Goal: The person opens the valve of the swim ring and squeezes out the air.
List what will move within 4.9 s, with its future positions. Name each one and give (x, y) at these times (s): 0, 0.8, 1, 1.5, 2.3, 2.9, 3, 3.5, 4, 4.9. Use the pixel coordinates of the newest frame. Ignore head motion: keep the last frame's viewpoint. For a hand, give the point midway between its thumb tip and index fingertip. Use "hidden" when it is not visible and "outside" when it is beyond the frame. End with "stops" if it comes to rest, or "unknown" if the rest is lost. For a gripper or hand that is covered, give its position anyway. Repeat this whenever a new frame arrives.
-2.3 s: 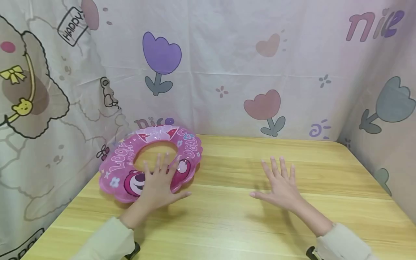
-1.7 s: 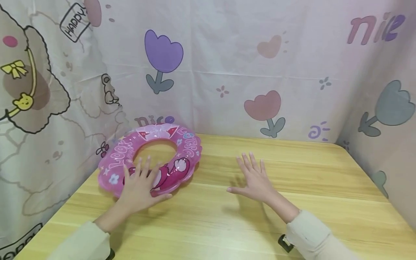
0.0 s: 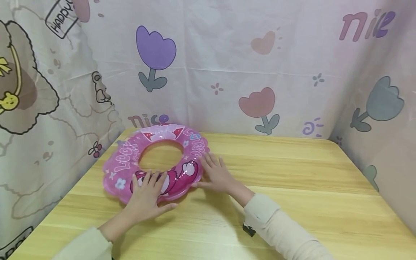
pink inflatable swim ring: (157, 162) (166, 165) (167, 166) (170, 167) (184, 169) (198, 172) (200, 173) (213, 176) (219, 176) (232, 177)
left hand: (166, 190) (177, 193) (176, 188) (168, 176) (166, 175) (175, 179) (176, 178) (186, 181) (195, 181) (210, 186)
right hand: (191, 171) (191, 174) (192, 175) (195, 175) (212, 178) (229, 179) (232, 179) (243, 179) (251, 178) (252, 185)

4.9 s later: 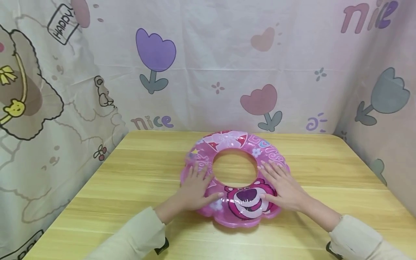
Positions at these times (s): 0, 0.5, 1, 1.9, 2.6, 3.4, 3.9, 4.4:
pink inflatable swim ring: (235, 176) (241, 178) (246, 179) stops
right hand: (256, 183) (256, 182) (261, 186) (262, 190) (262, 190) unknown

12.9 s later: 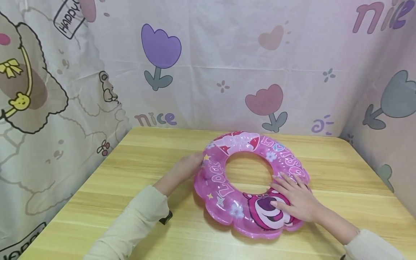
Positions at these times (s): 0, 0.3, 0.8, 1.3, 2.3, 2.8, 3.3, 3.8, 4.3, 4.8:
left hand: (202, 161) (200, 164) (200, 167) (195, 175) (191, 175) (198, 172) (218, 187) (231, 195) (235, 196) (235, 196)
right hand: (268, 195) (268, 196) (269, 196) (268, 197) (268, 196) (269, 196) (268, 193) (267, 190) (262, 194) (259, 198)

